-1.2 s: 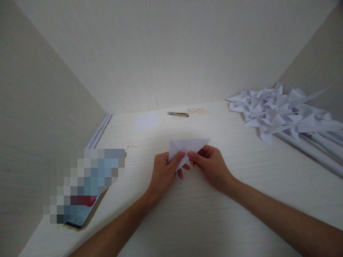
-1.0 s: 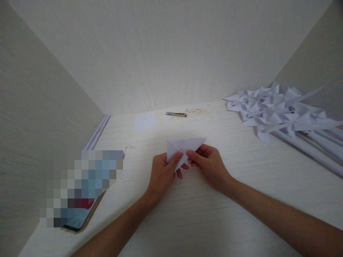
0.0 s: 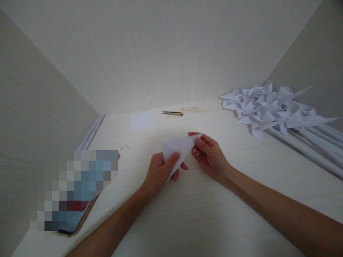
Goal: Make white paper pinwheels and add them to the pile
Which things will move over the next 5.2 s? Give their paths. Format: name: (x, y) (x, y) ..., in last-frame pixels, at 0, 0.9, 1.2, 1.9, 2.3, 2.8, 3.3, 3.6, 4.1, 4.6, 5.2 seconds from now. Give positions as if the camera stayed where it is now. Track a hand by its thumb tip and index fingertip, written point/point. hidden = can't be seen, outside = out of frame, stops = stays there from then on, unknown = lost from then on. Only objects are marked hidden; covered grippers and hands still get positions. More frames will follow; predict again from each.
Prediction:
square sheet of white paper: (178, 148) (177, 149) (177, 149) (178, 148) (173, 150) (178, 150) (185, 139) stops
left hand: (180, 152)/(186, 167) (184, 153)/(185, 157) (184, 153)/(185, 157) (184, 153)/(185, 157) (177, 158)/(177, 161) (175, 157)/(175, 158) (161, 142)/(163, 141) stops
right hand: (195, 138)/(191, 135) (196, 135)/(192, 136) (196, 135)/(192, 136) (197, 133)/(194, 136) (186, 149)/(185, 154) (183, 151)/(186, 159) (189, 144)/(192, 153) (189, 145)/(191, 153) (189, 146)/(193, 154) (190, 146)/(193, 155) (188, 144)/(190, 152)

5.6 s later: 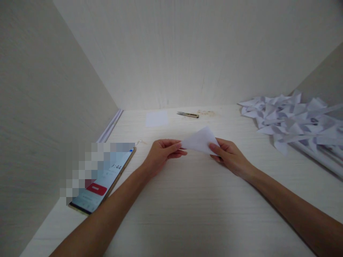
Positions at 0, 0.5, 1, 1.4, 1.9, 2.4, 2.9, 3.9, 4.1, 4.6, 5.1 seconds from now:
square sheet of white paper: (202, 141) (195, 149) (193, 140) (197, 140) (198, 140) (198, 140) (201, 139) (203, 145) (198, 147) (236, 126) (199, 148)
left hand: (183, 144)/(185, 144) (190, 156)/(191, 158) (185, 148)/(188, 149) (189, 149)/(191, 151) (191, 147)/(193, 150) (192, 147)/(194, 151) (193, 148)/(198, 152) (202, 157)/(201, 156) (205, 159)/(201, 157) (189, 151)/(182, 144) (206, 161)/(200, 152)
right hand: (207, 144)/(207, 152) (204, 149)/(206, 158) (213, 142)/(203, 143) (214, 134)/(208, 141) (215, 138)/(210, 142) (212, 139)/(210, 141) (203, 146)/(205, 146) (208, 142)/(212, 160) (203, 147)/(209, 164) (236, 126)/(242, 145) (204, 148)/(209, 165)

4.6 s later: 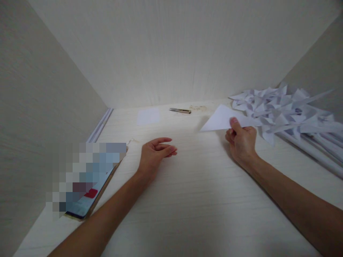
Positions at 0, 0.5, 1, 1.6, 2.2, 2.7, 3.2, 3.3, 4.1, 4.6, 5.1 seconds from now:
square sheet of white paper: (225, 119) (190, 143) (200, 135) (194, 144) (188, 150) (181, 137) (163, 128) (160, 126) (164, 127) stops
small metal thread snips: (181, 110) (181, 110) (181, 110) (181, 110) (181, 110) (175, 110) (188, 113) (191, 114) (182, 143) stops
left hand: (180, 146)/(174, 140) (197, 156)/(192, 147) (190, 151)/(182, 136) (185, 145)/(186, 147) (194, 157)/(191, 161) (184, 145)/(185, 151) (170, 133)/(172, 139) (167, 131)/(169, 138) (168, 133)/(171, 133) stops
right hand: (225, 119)/(231, 138) (194, 143)/(201, 159) (206, 134)/(209, 147) (201, 138)/(208, 155) (235, 116)/(242, 134) (179, 111)/(179, 112) unknown

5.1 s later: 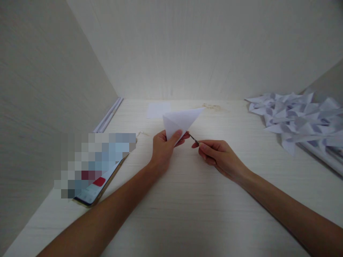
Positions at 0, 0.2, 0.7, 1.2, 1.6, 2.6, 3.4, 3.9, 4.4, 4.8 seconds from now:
square sheet of white paper: (179, 123) (179, 123) (179, 124) (181, 125) (181, 125) (183, 126) (183, 125) (200, 139) (204, 140) (207, 147)
small metal thread snips: (197, 143) (197, 143) (197, 142) (198, 143) (198, 144) (198, 145) (213, 129) (241, 127) (240, 127) (236, 127)
left hand: (184, 129)/(184, 130) (184, 129)/(184, 130) (185, 129)/(185, 130) (185, 130)/(185, 131) (185, 131)/(185, 131) (186, 132)/(185, 133) (186, 132)/(187, 133) (201, 146)/(203, 148) (204, 148)/(204, 140) (203, 156)/(203, 140)
right hand: (198, 144)/(192, 149) (197, 144)/(192, 149) (198, 144)/(193, 149) (200, 145)/(196, 150) (199, 145)/(196, 151) (199, 146)/(197, 152) (213, 133)/(208, 135) (219, 130)/(224, 137) (218, 133)/(221, 133) (220, 137)/(218, 130)

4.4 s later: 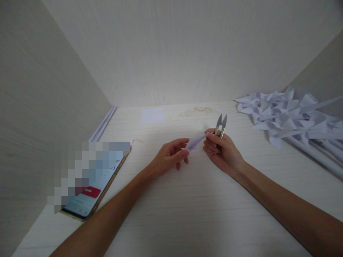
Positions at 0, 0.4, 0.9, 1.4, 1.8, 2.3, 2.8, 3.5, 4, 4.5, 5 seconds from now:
square sheet of white paper: (195, 143) (198, 149) (192, 148) (189, 149) (193, 142) (190, 133) (165, 115) (172, 118) stops
small metal thread snips: (220, 130) (216, 130) (216, 129) (217, 131) (225, 128) (227, 128) (198, 140) (191, 149) stops
left hand: (193, 150)/(195, 142) (194, 159)/(194, 142) (187, 149)/(188, 142) (187, 150)/(185, 143) (180, 143)/(177, 136) (182, 140)/(181, 143) (174, 128)/(171, 130) (178, 131)/(175, 131) stops
right hand: (207, 135)/(210, 135) (209, 139)/(207, 133) (205, 142)/(208, 138) (203, 136)/(209, 140) (210, 131)/(218, 137) (211, 127)/(220, 137) (200, 134)/(189, 140) (189, 148)/(185, 155) stops

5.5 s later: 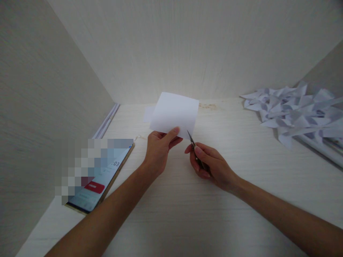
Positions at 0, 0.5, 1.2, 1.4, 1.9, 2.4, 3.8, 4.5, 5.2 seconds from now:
square sheet of white paper: (175, 115) (175, 115) (175, 117) (176, 116) (174, 119) (175, 118) (177, 123) (177, 123) (179, 125)
left hand: (182, 128)/(179, 127) (182, 128)/(179, 127) (181, 128)/(180, 127) (181, 128)/(179, 127) (180, 127)/(176, 128) (181, 128)/(177, 128) (184, 131)/(181, 132) (176, 123)/(172, 123) (178, 124)/(174, 124)

